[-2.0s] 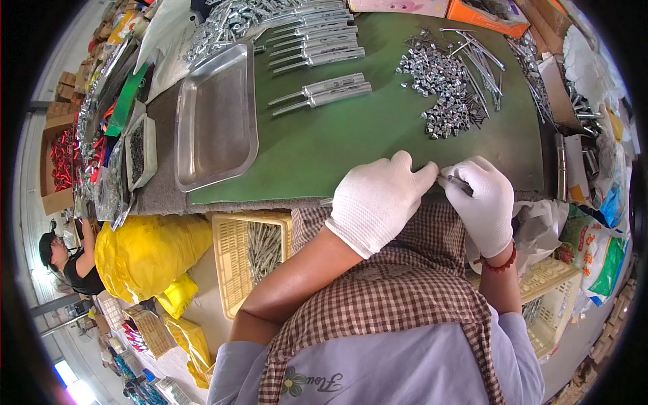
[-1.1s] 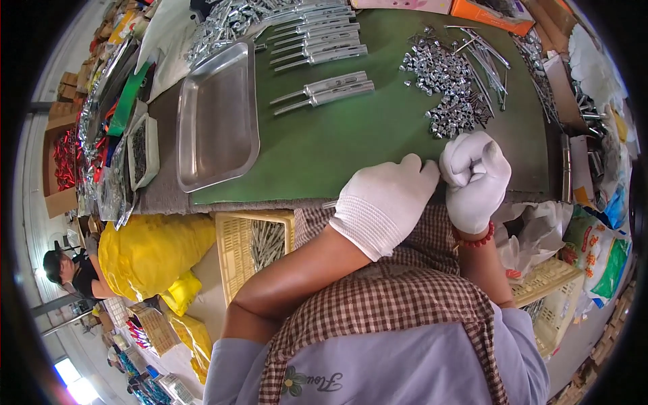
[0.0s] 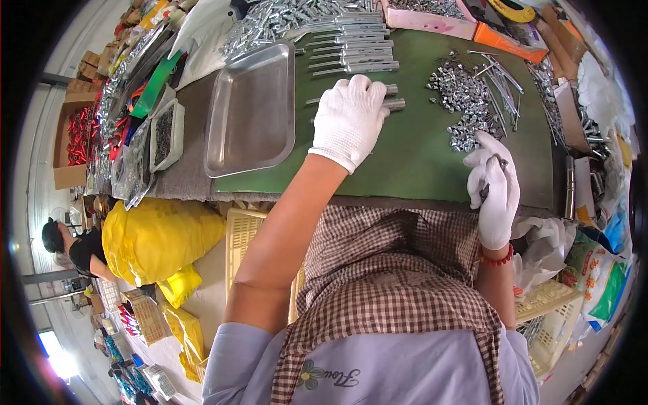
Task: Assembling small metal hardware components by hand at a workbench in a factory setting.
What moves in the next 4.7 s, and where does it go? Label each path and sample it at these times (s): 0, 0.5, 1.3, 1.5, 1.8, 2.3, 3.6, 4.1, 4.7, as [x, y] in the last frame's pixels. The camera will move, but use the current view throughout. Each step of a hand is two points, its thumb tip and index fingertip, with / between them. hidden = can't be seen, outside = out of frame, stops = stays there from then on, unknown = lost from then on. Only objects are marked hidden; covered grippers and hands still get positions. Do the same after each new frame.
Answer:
silver metal latch bolt with rod: [359, 108] [416, 173] [412, 183] [411, 183] [413, 182] [414, 188] [415, 191] stops
small cylindrical metal tool: [488, 184] [484, 168] [476, 180] [483, 180] [487, 181] [479, 136] [484, 178] [471, 195] [463, 192]
left hand: [380, 106]/[376, 92] [434, 188]/[434, 173] [425, 195]/[435, 170] [423, 189]/[444, 173] [428, 187]/[449, 173] [432, 187]/[442, 179] [433, 193]/[443, 181] stops
right hand: [494, 159]/[479, 136] [473, 168]/[457, 162] [463, 183]/[458, 183] [464, 185]/[463, 179] [465, 188]/[467, 177] [473, 134]/[475, 128] [474, 175]/[476, 169] [466, 191]/[465, 185] [464, 191]/[471, 186]

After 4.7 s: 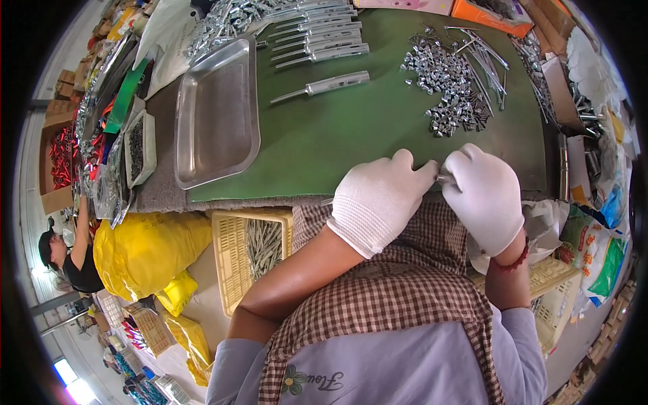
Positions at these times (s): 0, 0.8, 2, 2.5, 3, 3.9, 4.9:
silver metal latch bolt with rod: [321, 86] [321, 86] [325, 94] [391, 167] [394, 169] [388, 177] [390, 181]
small cylindrical metal tool: [448, 179] [477, 158] [472, 163] [464, 154] [465, 156] [456, 73] [452, 171]
left hand: [411, 185]/[426, 165] [413, 184]/[422, 168] [349, 100]/[341, 91] [406, 179]/[415, 152] [408, 174]/[426, 158] [410, 172]/[416, 163] [412, 180]/[420, 170]
right hand: [449, 178]/[456, 172] [495, 130]/[460, 161] [463, 151]/[443, 134] [455, 156]/[439, 162] [451, 160]/[451, 172] [454, 74]/[455, 70] [447, 169]/[445, 155]

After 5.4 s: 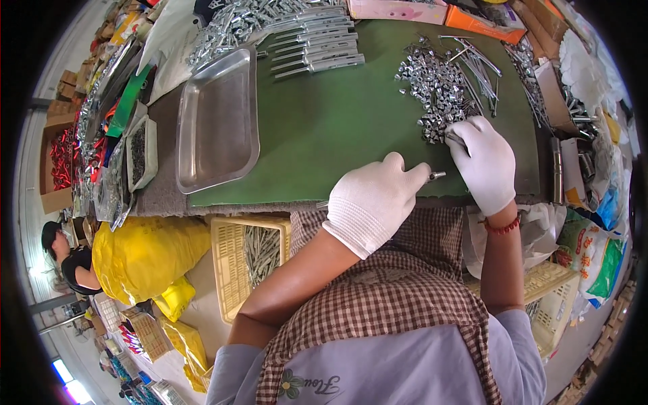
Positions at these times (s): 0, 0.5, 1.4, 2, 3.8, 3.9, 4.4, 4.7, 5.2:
silver metal latch bolt with rod: [321, 66] [321, 66] [321, 66] [321, 66] [388, 174] [384, 173] [386, 179] [387, 179] [386, 184]
small cylindrical metal tool: [457, 140] [450, 182] [481, 149] [481, 158] [460, 160] [457, 161] [464, 171] [465, 171] [443, 120]
left hand: [408, 186]/[416, 176] [408, 187]/[418, 173] [402, 190]/[419, 171] [416, 185]/[412, 180] [411, 190]/[414, 163] [408, 189]/[411, 163] [398, 183]/[419, 164] [401, 182]/[418, 165] [404, 183]/[414, 171]
right hand: [456, 142]/[454, 134] [439, 181]/[445, 177] [502, 123]/[473, 159] [500, 136]/[471, 164] [449, 164]/[437, 173] [447, 166]/[436, 175] [444, 178]/[444, 170] [446, 180]/[445, 170] [442, 126]/[443, 118]

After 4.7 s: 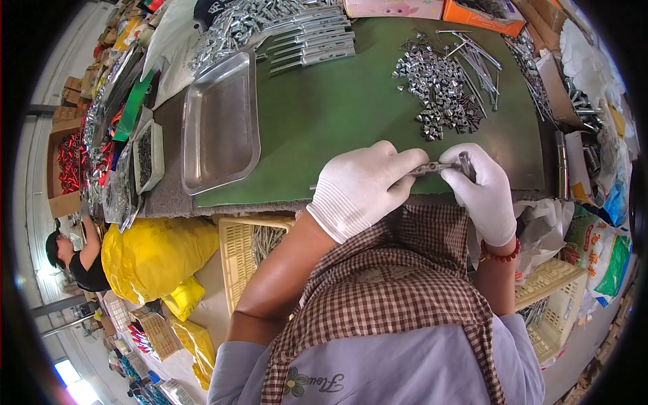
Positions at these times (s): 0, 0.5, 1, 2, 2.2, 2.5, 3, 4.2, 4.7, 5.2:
silver metal latch bolt with rod: [387, 176] [386, 182] [386, 182] [384, 184] [385, 184] [385, 184] [386, 186] [387, 185] [386, 189] hidden
small cylindrical metal tool: [467, 167] [443, 116] [456, 174] [457, 141] [445, 154] [458, 167] [447, 173] [476, 147] [474, 153] [477, 148]
left hand: [401, 179]/[418, 161] [405, 180]/[415, 168] [405, 181]/[416, 167] [407, 180]/[415, 170] [407, 181]/[415, 171] [407, 182]/[415, 171] [404, 184]/[415, 170] [405, 185]/[420, 167] [414, 182]/[413, 176] [277, 254]/[268, 242]
right hand: [447, 176]/[446, 166] [442, 121]/[443, 113] [437, 172]/[439, 164] [458, 145]/[462, 135] [459, 156]/[456, 145] [449, 168]/[441, 158] [442, 173]/[434, 161] [484, 122]/[452, 138] [491, 124]/[463, 166] [497, 122]/[466, 152]

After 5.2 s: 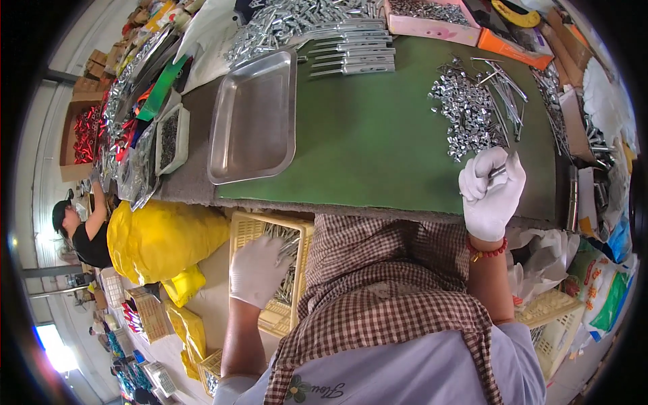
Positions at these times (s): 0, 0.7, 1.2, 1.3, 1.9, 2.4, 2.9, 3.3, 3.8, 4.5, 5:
small cylindrical metal tool: [497, 173] [501, 157] [489, 131] [491, 131] [480, 74] [458, 61] [482, 73] [495, 105] [488, 115] [456, 62] [476, 72]
left hand: [293, 254]/[285, 241] [443, 131]/[442, 127] [462, 132]/[459, 125] [464, 132]/[460, 126] [433, 73]/[431, 69] [436, 72]/[431, 65] [450, 88]/[445, 84] [470, 109]/[466, 103] [471, 123]/[461, 119] [426, 70]/[423, 72] [455, 87]/[449, 78]
right hand: [518, 151]/[487, 176] [492, 149]/[486, 135] [479, 133]/[480, 125] [480, 134]/[480, 123] [475, 77]/[473, 75] [462, 69]/[465, 65] [477, 80]/[482, 78] [487, 114]/[494, 109] [491, 119]/[493, 114] [453, 73]/[463, 70] [462, 78]/[464, 83]

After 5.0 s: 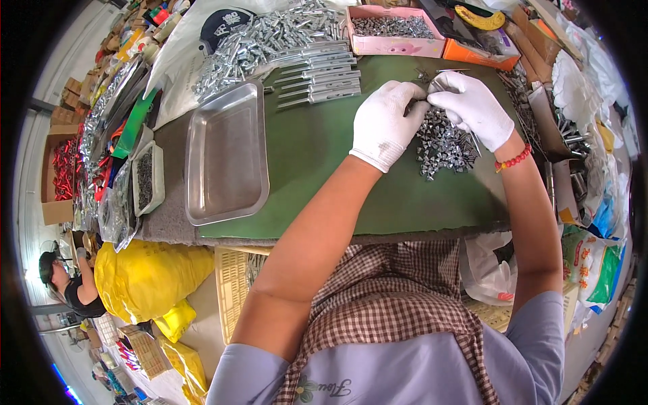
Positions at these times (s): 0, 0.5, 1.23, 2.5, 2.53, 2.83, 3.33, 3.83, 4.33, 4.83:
small cylindrical metal tool: [443, 87] [457, 113] [468, 125] [454, 100] [447, 93] [417, 74] [443, 86] [453, 98] [442, 107] [468, 152]
left hand: [424, 106]/[417, 97] [432, 121]/[426, 112] [440, 160]/[437, 151] [427, 120]/[422, 114] [420, 107]/[416, 103] [388, 84]/[384, 83] [417, 97]/[413, 86] [430, 113]/[426, 105] [425, 117]/[418, 110] [410, 87]/[407, 89]
right hand: [430, 95]/[432, 99] [443, 119]/[448, 121] [460, 130]/[464, 125] [447, 105]/[448, 102] [441, 95]/[444, 92] [413, 85]/[423, 78] [431, 97]/[431, 95] [439, 109]/[434, 102] [442, 109]/[438, 96] [458, 156]/[461, 151]

